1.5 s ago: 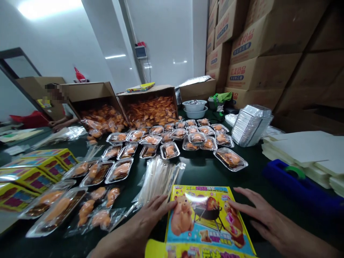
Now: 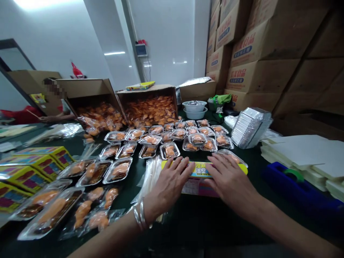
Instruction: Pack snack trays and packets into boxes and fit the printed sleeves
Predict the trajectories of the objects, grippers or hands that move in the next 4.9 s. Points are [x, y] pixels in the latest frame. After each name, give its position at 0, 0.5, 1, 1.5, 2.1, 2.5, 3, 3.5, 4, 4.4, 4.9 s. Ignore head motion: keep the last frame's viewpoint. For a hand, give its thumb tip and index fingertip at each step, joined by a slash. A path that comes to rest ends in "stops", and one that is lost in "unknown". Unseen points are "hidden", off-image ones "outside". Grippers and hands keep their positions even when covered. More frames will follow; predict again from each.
yellow printed snack box: [203, 178] [196, 179] [195, 182] [195, 182] [195, 183] [196, 183] [194, 185] [202, 182] [207, 180] [206, 179] [208, 183]
left hand: [183, 176]/[194, 165] [168, 165]/[170, 169] [167, 172]/[170, 166] [165, 173]/[168, 168] [168, 173]/[168, 169] [169, 173]/[167, 173] [163, 184]/[172, 173] [194, 186]/[197, 163] [194, 180]/[198, 162] [193, 177]/[198, 160] [194, 179]/[206, 164]
right hand: [208, 176]/[204, 166] [205, 178]/[198, 163] [204, 179]/[197, 165] [203, 180]/[197, 165] [205, 177]/[197, 166] [206, 176]/[197, 166] [206, 177]/[197, 166] [210, 178]/[200, 166] [235, 163]/[230, 169] [236, 163]/[230, 161] [239, 179]/[236, 167]

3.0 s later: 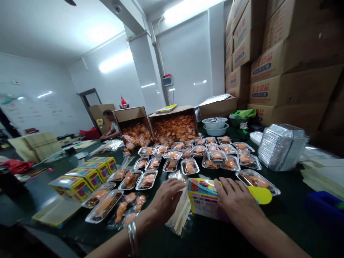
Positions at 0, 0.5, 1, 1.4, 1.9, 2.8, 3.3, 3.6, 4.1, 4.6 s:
yellow printed snack box: [212, 199] [220, 196] [225, 195] [224, 194] [226, 198] [224, 195] [221, 191] stops
left hand: [183, 191]/[191, 183] [211, 198]/[214, 176] [212, 193]/[216, 176] [211, 190]/[215, 175] [212, 193]/[224, 179] [210, 190]/[224, 181] [211, 190]/[221, 180] [211, 191]/[220, 181] [212, 191]/[219, 180] [211, 188]/[221, 183]
right hand: [225, 193]/[215, 180] [230, 194]/[218, 180] [254, 181]/[250, 186] [256, 180]/[250, 178] [258, 197]/[256, 185] [250, 201]/[250, 187] outside/[337, 184] outside outside outside

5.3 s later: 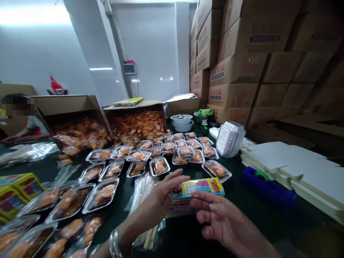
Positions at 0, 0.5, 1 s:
left hand: [172, 193]/[187, 179] [189, 196]/[196, 192] [196, 200]/[193, 185]
right hand: [209, 208]/[196, 196] [205, 213]/[196, 199] [224, 230]/[217, 210]

